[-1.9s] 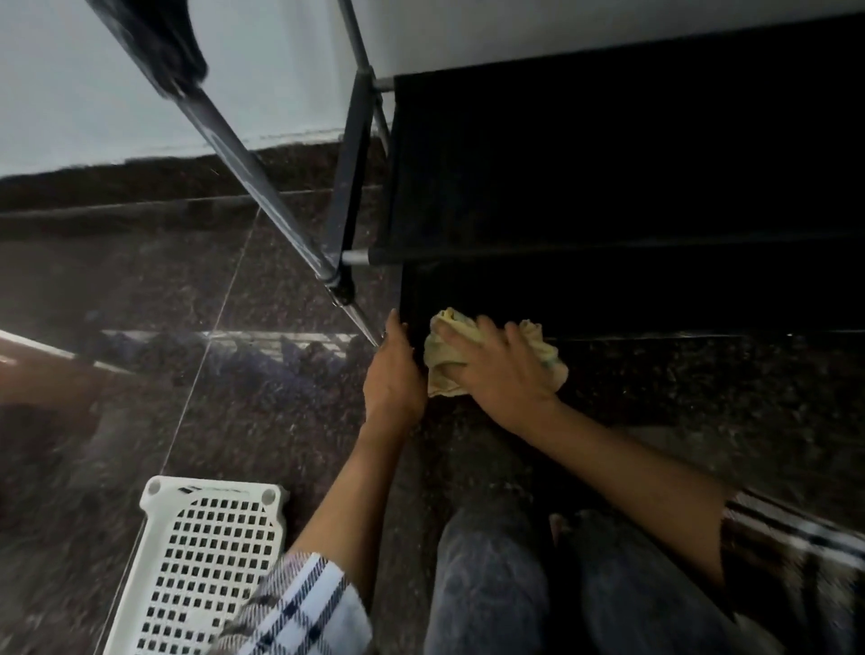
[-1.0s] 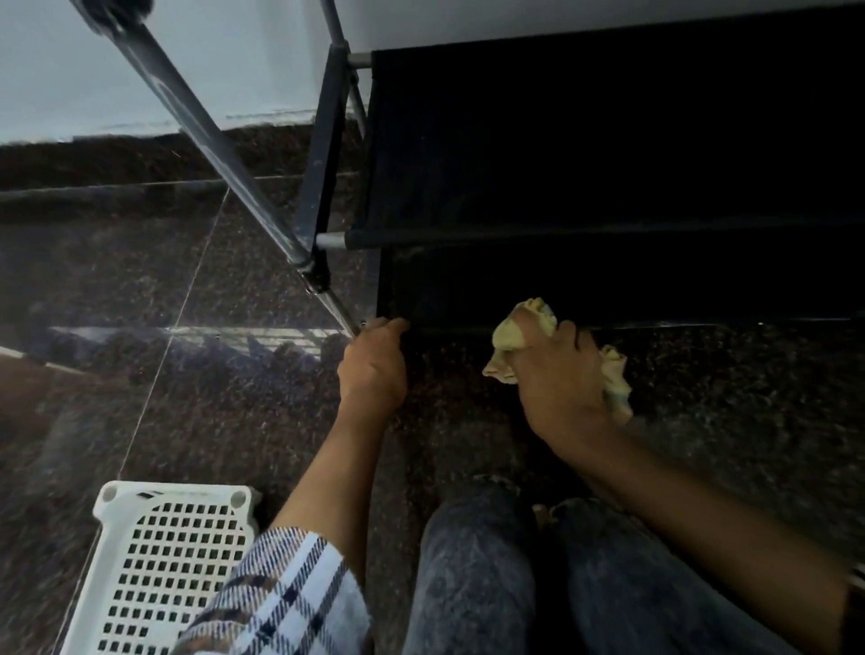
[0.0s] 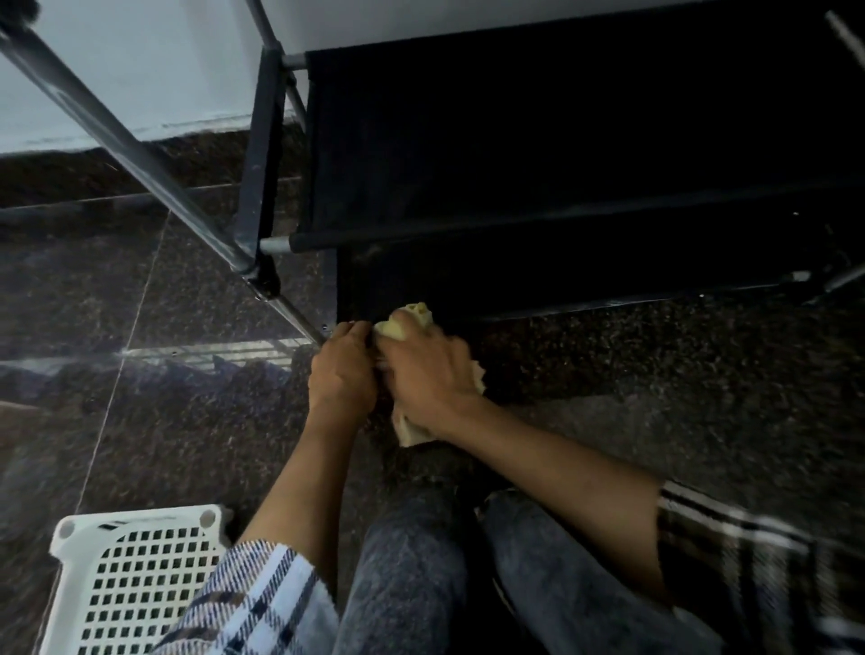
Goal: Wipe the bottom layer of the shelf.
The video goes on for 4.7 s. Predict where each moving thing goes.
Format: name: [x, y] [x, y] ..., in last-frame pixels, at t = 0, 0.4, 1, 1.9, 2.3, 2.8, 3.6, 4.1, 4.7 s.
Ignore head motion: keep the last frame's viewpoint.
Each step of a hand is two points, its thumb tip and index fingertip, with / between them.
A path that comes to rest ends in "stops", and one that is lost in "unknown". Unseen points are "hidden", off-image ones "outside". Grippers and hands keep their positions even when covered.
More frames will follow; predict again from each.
yellow cleaning cloth: [422, 362] [560, 350] [513, 334] [492, 352] [493, 354] [499, 358] [574, 346] [588, 344] [621, 337]
left hand: [372, 357]/[372, 326] [368, 357]/[367, 320] [368, 359]/[368, 323] [383, 378]/[369, 329] [384, 376]/[368, 328] [471, 361]/[455, 302] [469, 380]/[455, 304] [461, 382]/[455, 304] [449, 359]/[456, 302]
right hand: [385, 376]/[371, 330] [539, 344]/[531, 314] [504, 304]/[504, 286] [473, 339]/[461, 316] [478, 342]/[460, 317] [475, 346]/[463, 309] [600, 320]/[590, 310] [609, 315]/[596, 303] [641, 314]/[636, 298]

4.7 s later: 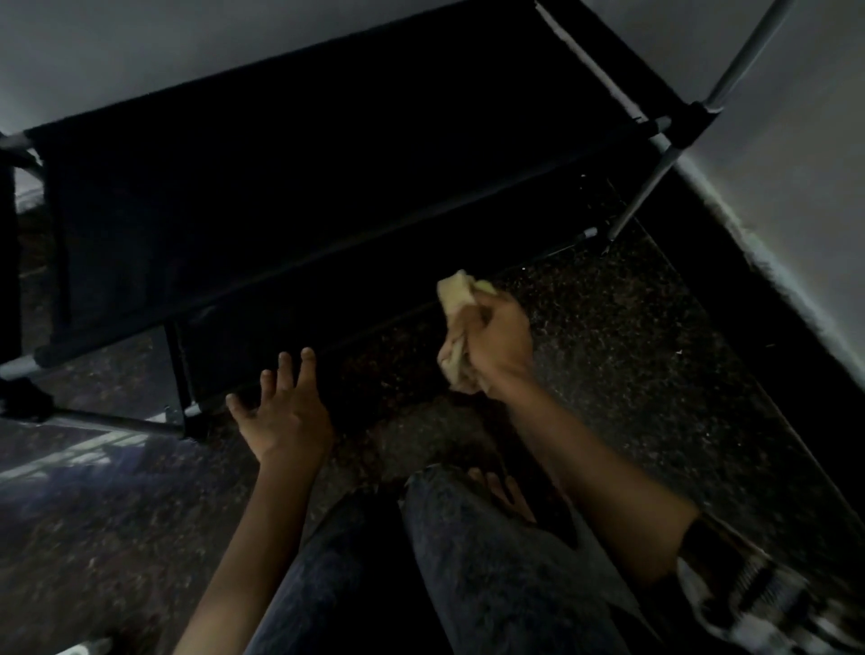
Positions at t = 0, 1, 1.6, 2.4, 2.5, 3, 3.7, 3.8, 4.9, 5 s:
yellow cleaning cloth: [461, 328] [477, 330] [519, 301] [504, 320] [491, 323] [505, 319] [534, 283] [553, 267] [532, 295] [571, 273]
left hand: [307, 398]/[299, 340] [399, 362]/[375, 307] [408, 364]/[389, 301] [427, 350]/[409, 295] [426, 353]/[409, 295] [423, 354]/[411, 294] [422, 359]/[409, 298] stops
right hand: [468, 304]/[465, 288] [463, 353]/[434, 304] [509, 281]/[503, 258] [507, 294]/[498, 276] [500, 297]/[488, 278] [510, 296]/[498, 276] [539, 254]/[526, 245] [570, 239]/[555, 230] [532, 272]/[516, 258] [574, 244]/[559, 232]

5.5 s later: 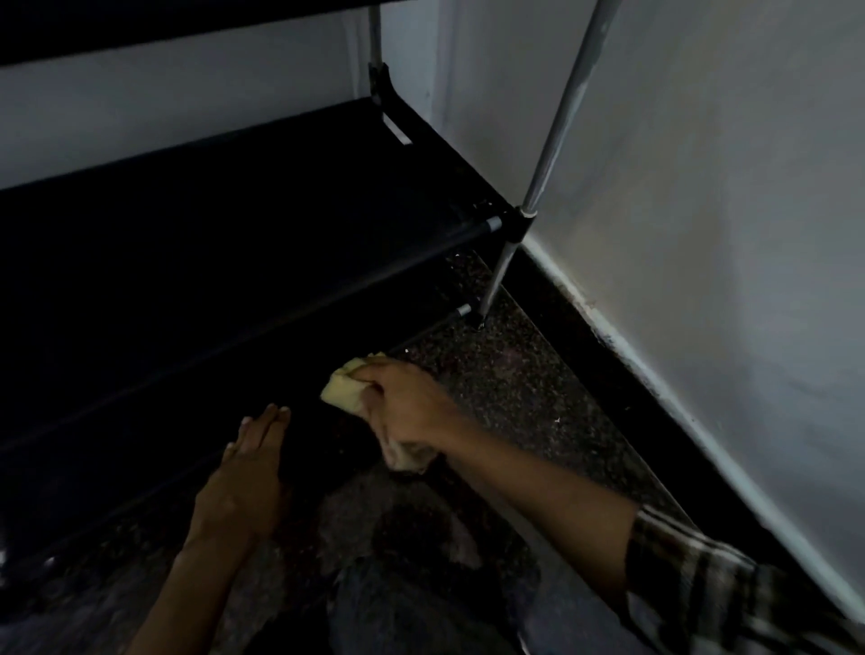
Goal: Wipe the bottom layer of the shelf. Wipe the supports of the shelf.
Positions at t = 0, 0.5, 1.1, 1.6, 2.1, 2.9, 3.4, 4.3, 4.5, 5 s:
yellow cleaning cloth: [374, 409] [417, 393] hidden hidden hidden hidden hidden hidden hidden hidden
right hand: [364, 387]/[348, 371] [411, 360]/[399, 359] unknown

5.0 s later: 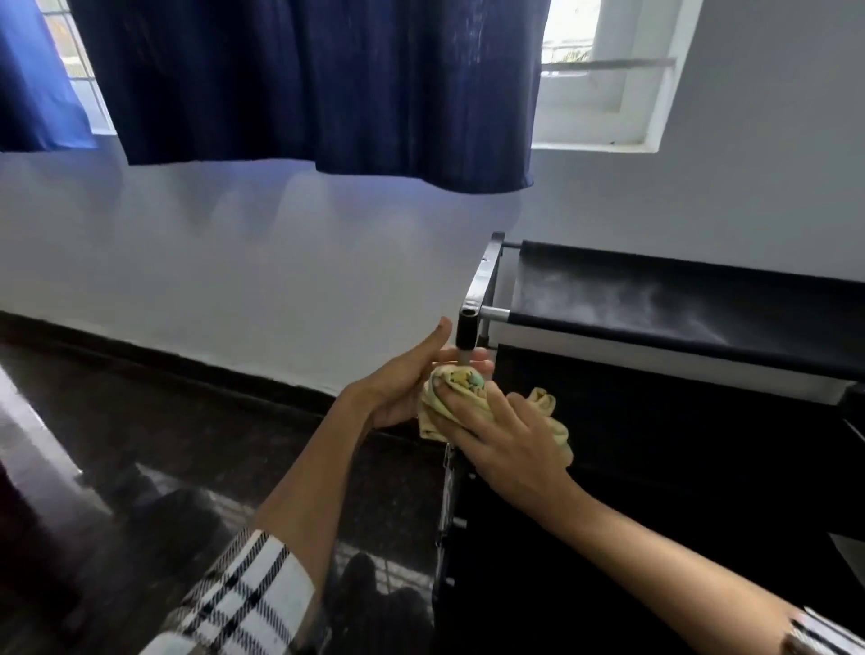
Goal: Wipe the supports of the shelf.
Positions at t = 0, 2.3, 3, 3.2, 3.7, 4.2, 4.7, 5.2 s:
yellow cleaning cloth: [484, 412] [463, 485] [462, 514] [466, 511] [462, 509] [456, 519] [450, 521] [437, 520]
left hand: [454, 322]/[496, 368] [439, 354]/[484, 434] [431, 365]/[483, 425] [431, 369]/[483, 422] [459, 453]/[467, 467] [453, 451]/[466, 476] [447, 451]/[461, 471] [444, 451]/[458, 480]
right hand: [463, 417]/[431, 396] [419, 479]/[436, 462] [458, 522]/[446, 489] [462, 538]/[437, 498] [450, 513]/[429, 495] [446, 520]/[426, 508] [446, 521]/[446, 483] [436, 533]/[422, 504]

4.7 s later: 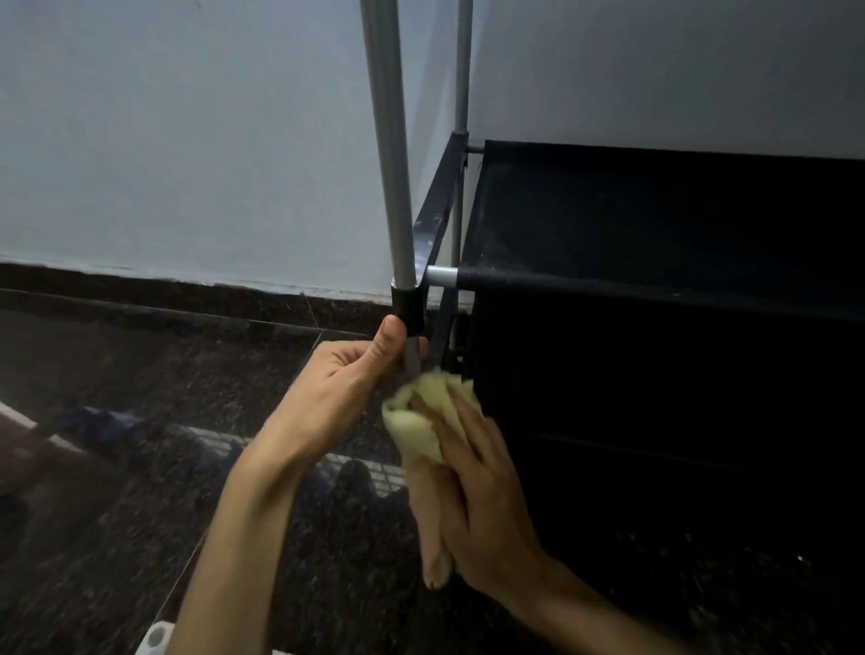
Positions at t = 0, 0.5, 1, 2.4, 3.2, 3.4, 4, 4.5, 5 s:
yellow cleaning cloth: [427, 443] [407, 441] [434, 458] [430, 537] [462, 520] [477, 549] [442, 535] [430, 539] [419, 549]
left hand: [401, 321]/[438, 358] [397, 324]/[435, 374] [378, 385]/[431, 402] [341, 401]/[422, 407] [416, 428]/[433, 437] [416, 426]/[436, 443] [415, 429]/[445, 458] [411, 429]/[442, 458] [411, 429]/[442, 469]
right hand: [421, 443]/[414, 382] [409, 460]/[379, 420] [438, 528]/[410, 459] [429, 554]/[398, 514] [427, 543]/[407, 535] [453, 570]/[429, 560] [424, 532]/[400, 507] [413, 527]/[401, 508] [419, 526]/[414, 511]

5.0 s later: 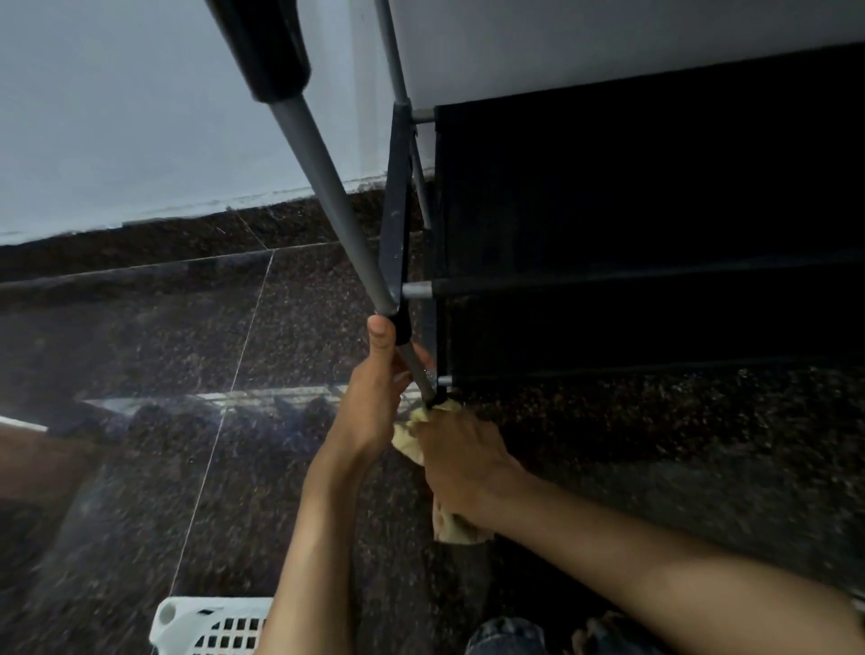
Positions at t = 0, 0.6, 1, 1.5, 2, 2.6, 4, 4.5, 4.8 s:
yellow cleaning cloth: [438, 459] [457, 467] [490, 472] outside hidden hidden hidden hidden hidden
left hand: [378, 319]/[440, 365] [380, 319]/[440, 365] [383, 317]/[426, 333] [188, 105]/[336, 189] unknown
right hand: [432, 435]/[424, 421] [444, 445]/[437, 432] [474, 419]/[471, 413] outside unknown

